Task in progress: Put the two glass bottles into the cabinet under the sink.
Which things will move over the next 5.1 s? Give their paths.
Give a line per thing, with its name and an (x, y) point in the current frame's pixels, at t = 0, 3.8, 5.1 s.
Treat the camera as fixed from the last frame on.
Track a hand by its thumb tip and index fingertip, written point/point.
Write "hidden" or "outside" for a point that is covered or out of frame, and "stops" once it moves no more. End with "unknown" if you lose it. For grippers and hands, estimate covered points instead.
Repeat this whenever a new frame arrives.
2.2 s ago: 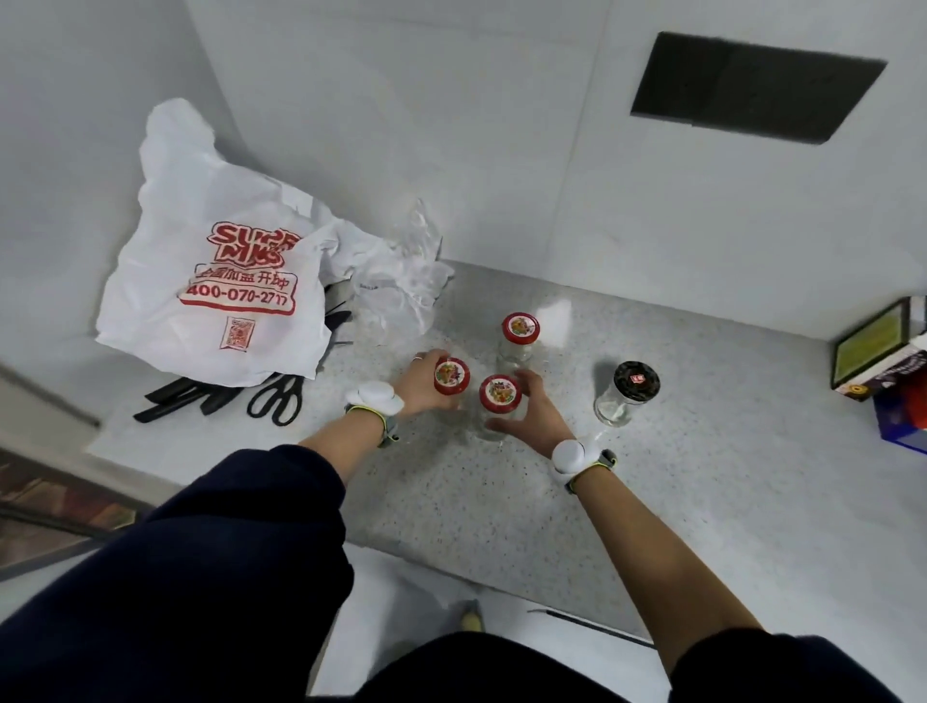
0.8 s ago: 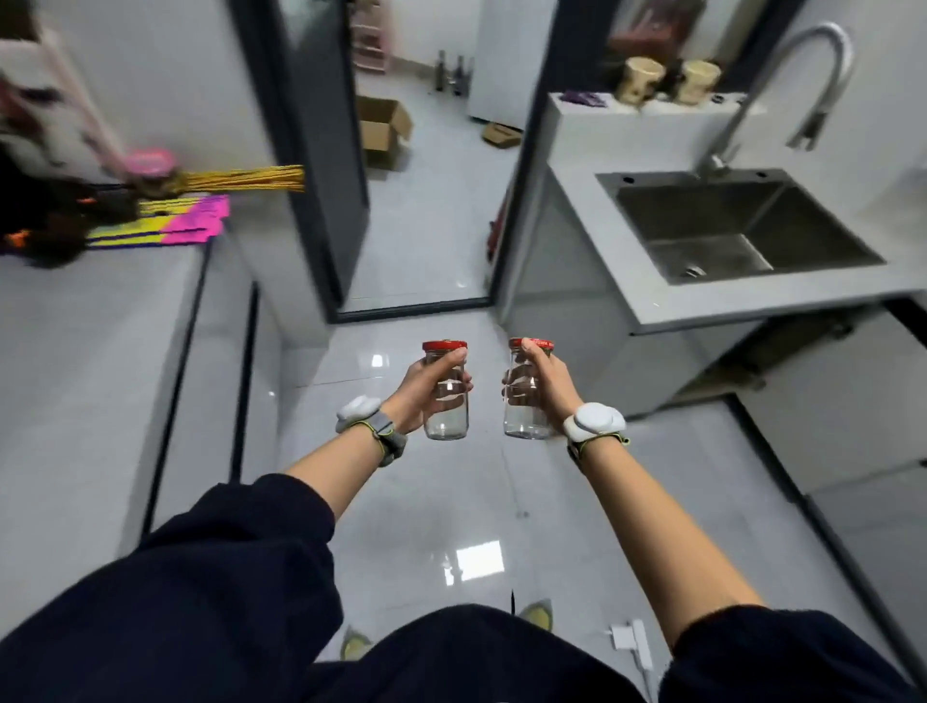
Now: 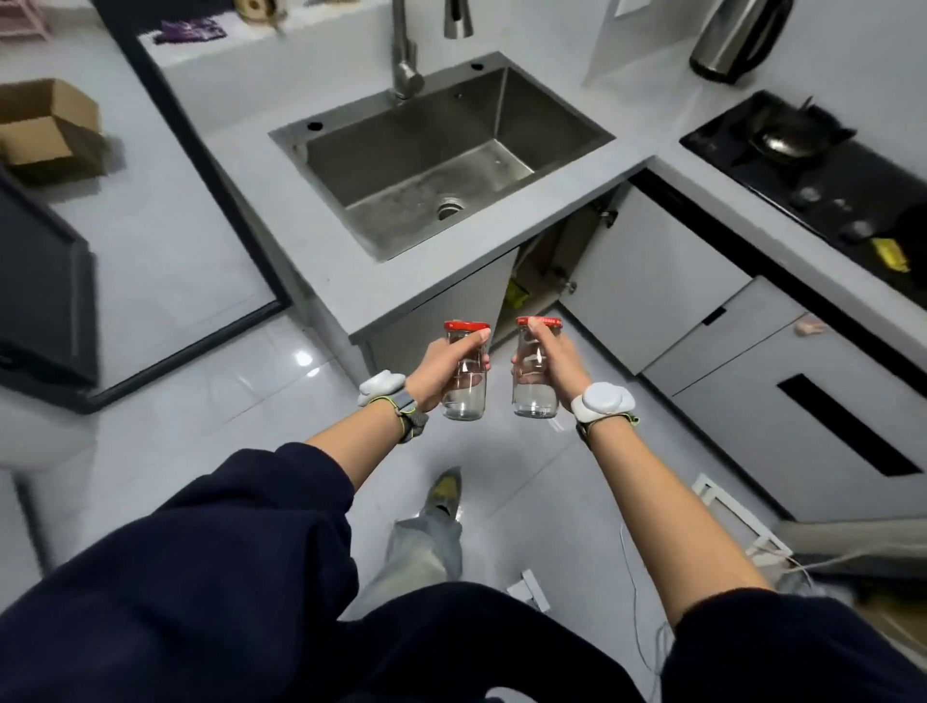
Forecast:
glass bottle with red lid: (465, 373) (523, 257) hidden
glass bottle with red lid: (536, 368) (539, 253) hidden
left hand: (494, 332)/(490, 341) (566, 266)/(572, 271) outside
right hand: (528, 317)/(523, 332) (580, 257)/(578, 257) outside/(34, 407)

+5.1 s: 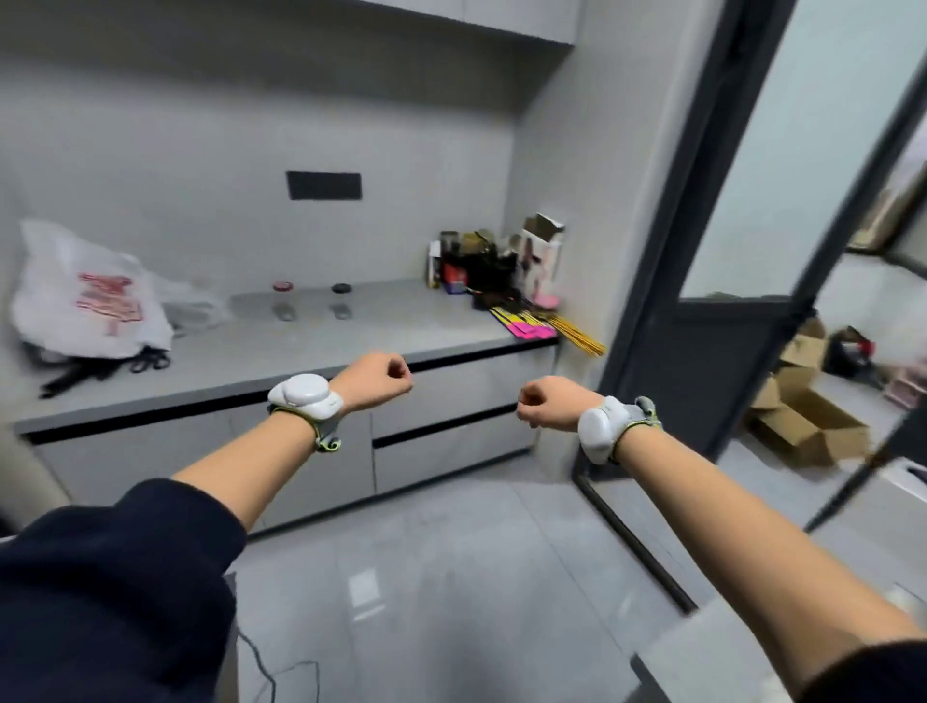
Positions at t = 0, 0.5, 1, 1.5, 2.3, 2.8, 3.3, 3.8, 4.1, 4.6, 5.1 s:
glass bottle with red lid: (284, 302) (284, 302) (284, 302) (284, 302) (287, 299) (309, 294) (372, 306) (461, 423) (512, 592) outside outside
glass bottle with black lid: (342, 302) (342, 302) (342, 302) (342, 302) (344, 299) (356, 296) (398, 312) (468, 469) (503, 676) outside outside
left hand: (406, 382)/(405, 389) (311, 318)/(314, 319) (294, 260)/(294, 253) (276, 262)/(270, 257) (298, 291)/(279, 287) (318, 276)/(311, 283) (384, 284)/(386, 295) (487, 400)/(480, 417) (549, 590)/(532, 603) outside outside
right hand: (521, 408)/(526, 420) (397, 316)/(399, 321) (356, 271)/(355, 274) (335, 271)/(336, 265) (335, 298)/(347, 289) (347, 280)/(351, 280) (402, 286)/(399, 298) (494, 433)/(484, 439) (552, 635)/(533, 639) outside outside

